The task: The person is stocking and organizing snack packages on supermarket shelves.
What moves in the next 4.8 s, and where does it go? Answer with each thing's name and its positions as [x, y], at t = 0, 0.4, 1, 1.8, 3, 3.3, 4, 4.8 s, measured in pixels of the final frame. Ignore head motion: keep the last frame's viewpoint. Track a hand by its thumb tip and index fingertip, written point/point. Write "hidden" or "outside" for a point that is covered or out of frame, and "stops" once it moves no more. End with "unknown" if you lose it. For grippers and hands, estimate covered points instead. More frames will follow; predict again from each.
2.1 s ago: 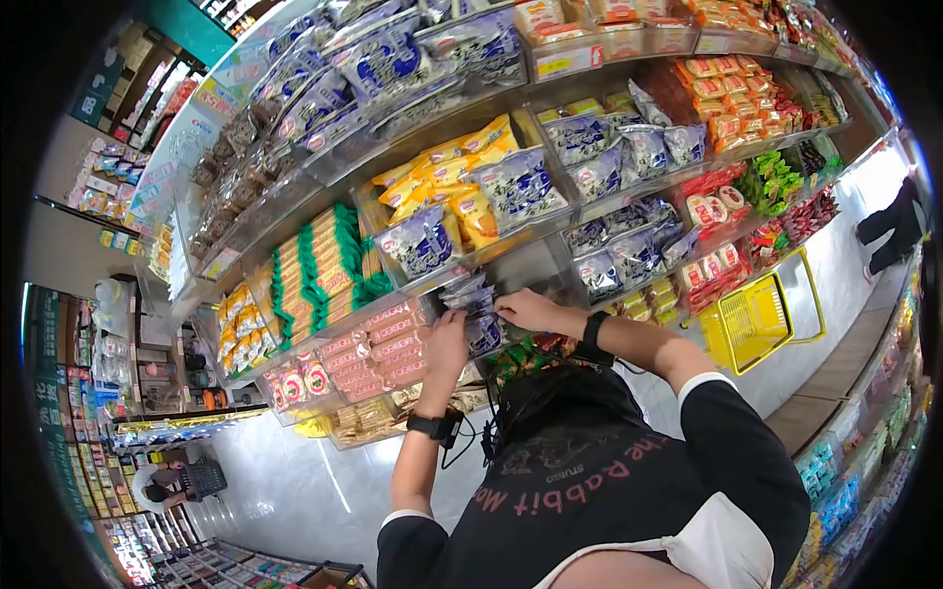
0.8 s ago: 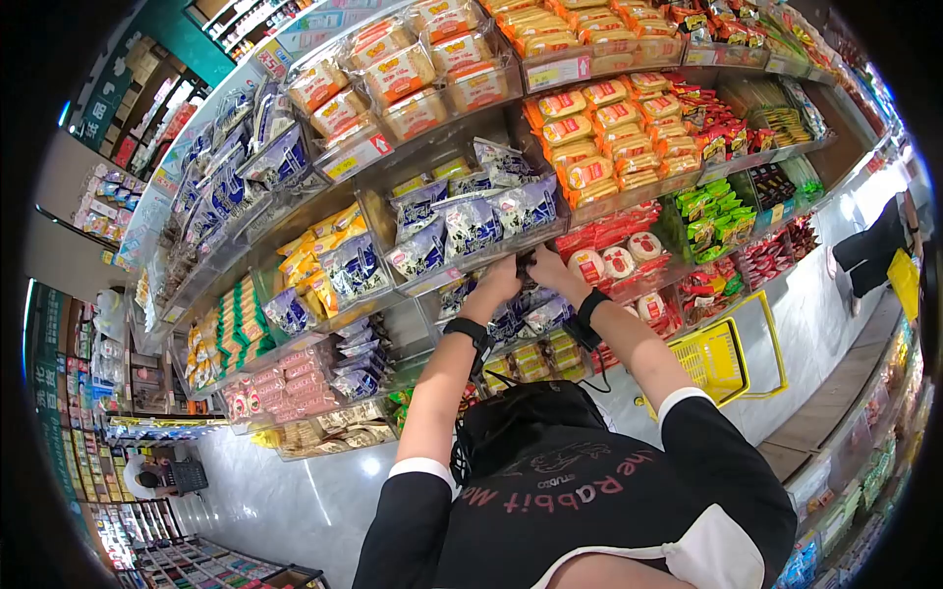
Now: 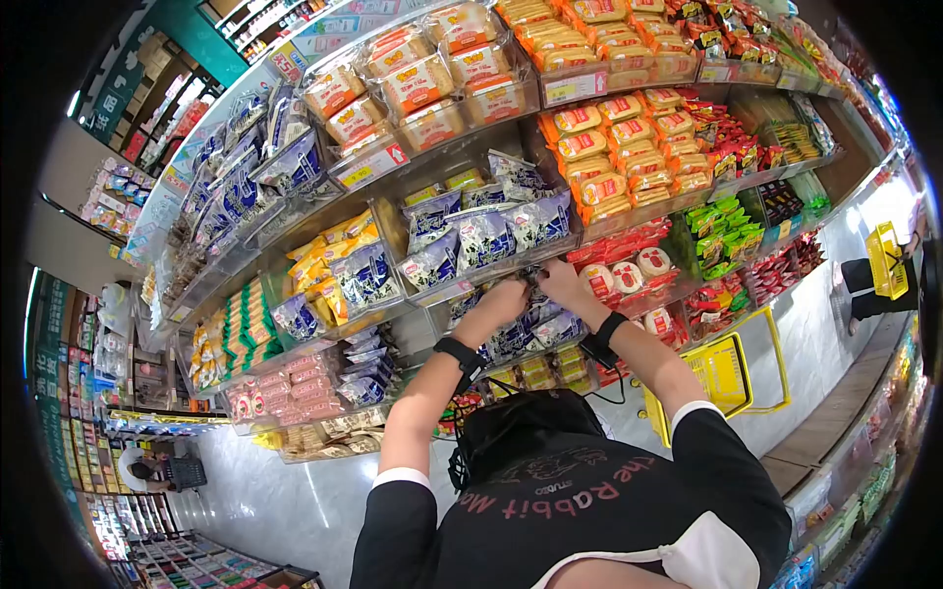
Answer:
blue and silver snack bag: [536, 292] [528, 301] [491, 345] [434, 371] hidden hidden hidden hidden
left hand: [529, 295]/[523, 290] [513, 316]/[502, 311] [478, 344]/[484, 345] [436, 386]/[426, 360] [397, 370]/[393, 346] [389, 362]/[382, 350] [356, 369]/[352, 363] [274, 343]/[267, 326]
right hand: [537, 272]/[541, 267] [549, 309]/[553, 305] [526, 345]/[513, 321] [458, 384]/[441, 352] [396, 313]/[405, 296] [398, 320]/[408, 305] [372, 363]/[380, 353] [291, 350]/[284, 323]

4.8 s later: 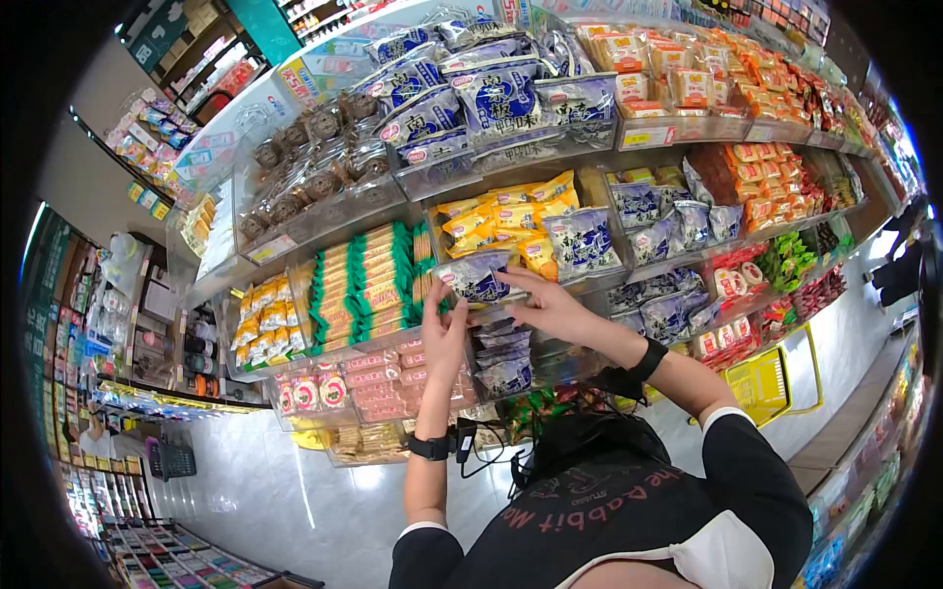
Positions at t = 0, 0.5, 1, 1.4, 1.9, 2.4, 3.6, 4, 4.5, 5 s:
blue and silver snack bag: [477, 278] [551, 397] [657, 437] [665, 426] [656, 385] [726, 414] [559, 322] hidden hidden hidden
left hand: [462, 302]/[438, 281] [553, 417]/[524, 388] [660, 450]/[647, 427] [672, 434]/[653, 421] [639, 375]/[630, 379] [542, 334]/[540, 333] [506, 322]/[507, 310] [503, 326]/[505, 314] [503, 324]/[506, 312] [523, 318]/[526, 308]
right hand: [510, 309]/[496, 274] [606, 413]/[593, 395] [679, 428]/[674, 417] [689, 411]/[684, 396] [676, 382]/[669, 383] [739, 413]/[734, 418] [566, 322]/[570, 314] [546, 308]/[548, 305] [545, 335]/[543, 330] [543, 333]/[544, 334]

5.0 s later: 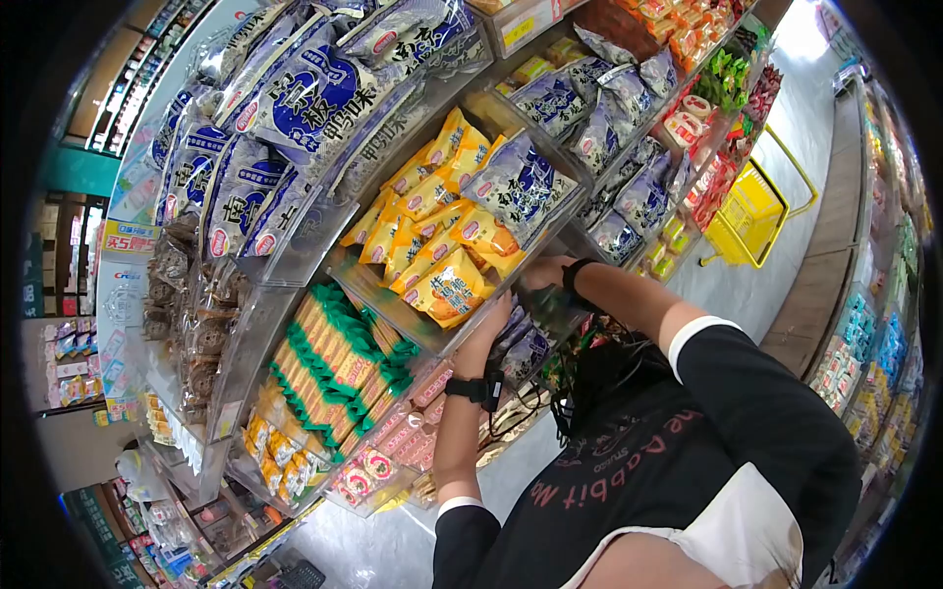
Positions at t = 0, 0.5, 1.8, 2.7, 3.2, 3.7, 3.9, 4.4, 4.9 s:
blue and silver snack bag: [519, 187] [519, 187] [641, 257] [695, 402] [701, 483] [711, 516] [717, 512] [724, 493] [769, 397]
left hand: [501, 290]/[497, 277] [550, 312]/[550, 300] [683, 268]/[639, 267] [725, 423]/[697, 411] [720, 504]/[697, 491] [724, 532]/[707, 522] [719, 537]/[706, 525] [722, 515]/[711, 504] [776, 428]/[765, 414]
right hand: [527, 283]/[528, 281] [569, 282]/[556, 272] [709, 226]/[686, 214] [733, 379]/[716, 377] [735, 475]/[727, 464] [736, 516]/[720, 516] [741, 511]/[727, 512] [752, 497]/[737, 492] [795, 401]/[777, 385]

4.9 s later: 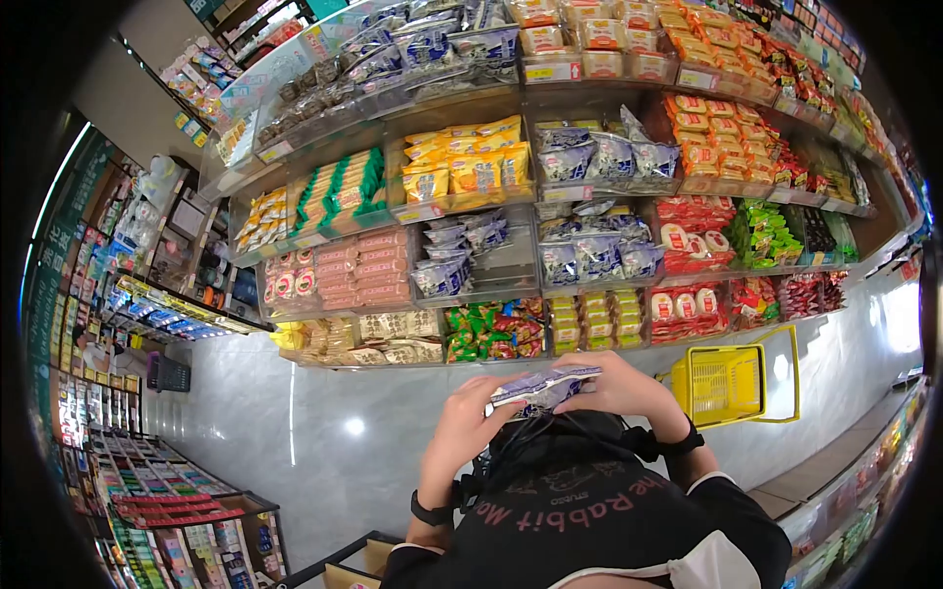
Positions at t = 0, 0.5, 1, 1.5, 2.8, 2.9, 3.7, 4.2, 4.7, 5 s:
blue and silver snack bag: [544, 389] [631, 327] [654, 326] [609, 290] [485, 246] [488, 249] [483, 245] [482, 223] hidden hidden
left hand: [522, 405]/[518, 377] [601, 354]/[586, 343] [635, 361]/[614, 340] [594, 330]/[577, 315] [514, 278]/[504, 265] [510, 272]/[497, 259] [498, 269]/[485, 257] [523, 278]/[514, 271] [626, 141]/[624, 136] [643, 124]/[640, 125]
right hand: [563, 410]/[552, 373] [638, 356]/[624, 327] [652, 350]/[639, 325] [618, 317]/[606, 293] [497, 253]/[508, 252] [506, 257]/[516, 258] [488, 256]/[496, 262] [528, 231]/[527, 232] [646, 139]/[645, 134] [647, 144]/[653, 128]

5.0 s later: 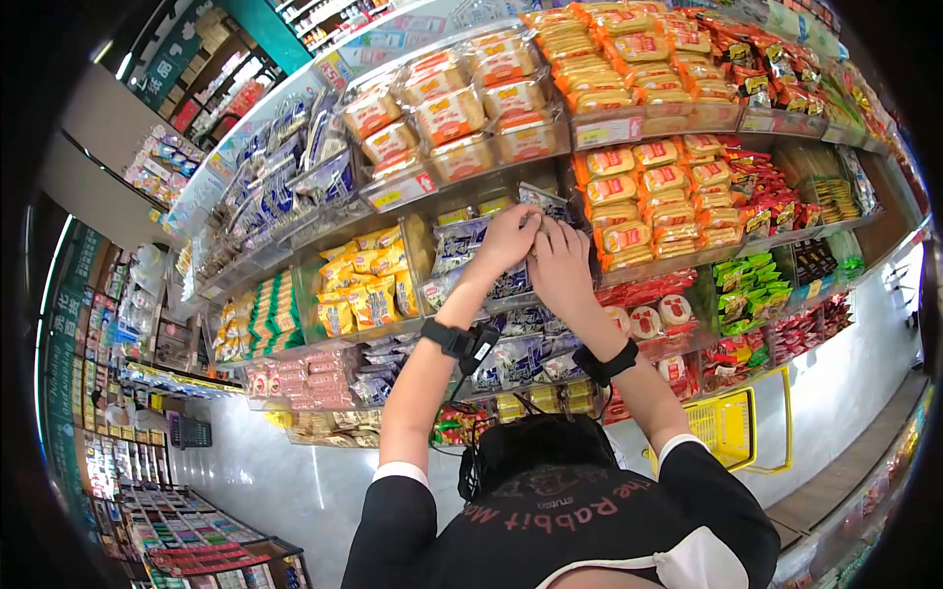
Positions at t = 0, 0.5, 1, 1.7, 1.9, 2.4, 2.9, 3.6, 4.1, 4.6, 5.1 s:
blue and silver snack bag: [545, 203] [546, 201] [539, 250] [501, 367] [483, 378] [402, 389] [397, 365] [435, 357] [421, 356] [419, 357] [407, 359]
left hand: [536, 218]/[537, 215] [532, 200]/[536, 195] [530, 272]/[521, 253] [492, 412]/[468, 394] [467, 417]/[452, 398] [395, 418]/[388, 406] [391, 390]/[378, 373] [443, 376]/[434, 367] [425, 370]/[414, 364] [426, 373]/[414, 367] [426, 366]/[427, 353]
right hand: [534, 255]/[540, 231] [539, 268]/[548, 237] [572, 275]/[593, 233] [518, 377]/[509, 360] [489, 385]/[483, 367] [399, 394]/[406, 388] [408, 375]/[412, 369] [447, 365]/[448, 360] [425, 362]/[427, 361] [428, 369]/[438, 369] [407, 354]/[410, 346]

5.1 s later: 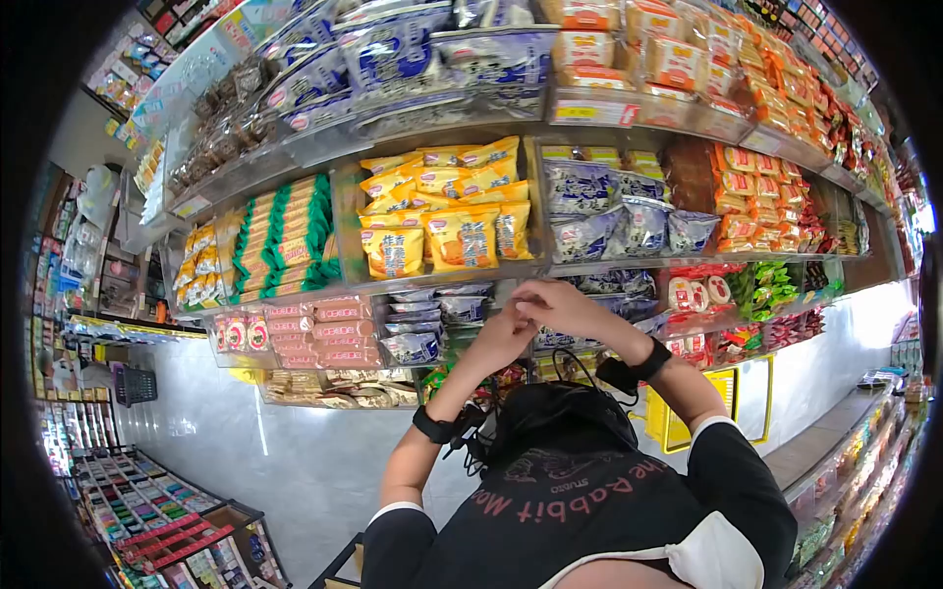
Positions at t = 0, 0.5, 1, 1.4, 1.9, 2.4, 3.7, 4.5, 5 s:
blue and silver snack bag: [585, 234] [585, 235] [625, 244] [609, 323] [548, 340] [475, 316] [476, 312] [474, 320] [472, 319]
left hand: [535, 324]/[526, 307] [573, 241]/[562, 222] [623, 262]/[621, 261] [593, 322]/[592, 321] [531, 354]/[530, 350] [467, 357]/[461, 342] [487, 347]/[488, 335] [481, 344]/[475, 339] [477, 342]/[471, 336]
right hand: [523, 309]/[518, 297] [632, 244]/[628, 233] [656, 252]/[675, 221] [635, 336]/[619, 310] [558, 347]/[549, 334] [484, 309]/[483, 310] [488, 304]/[489, 302] [481, 312]/[491, 308] [473, 315]/[495, 297]

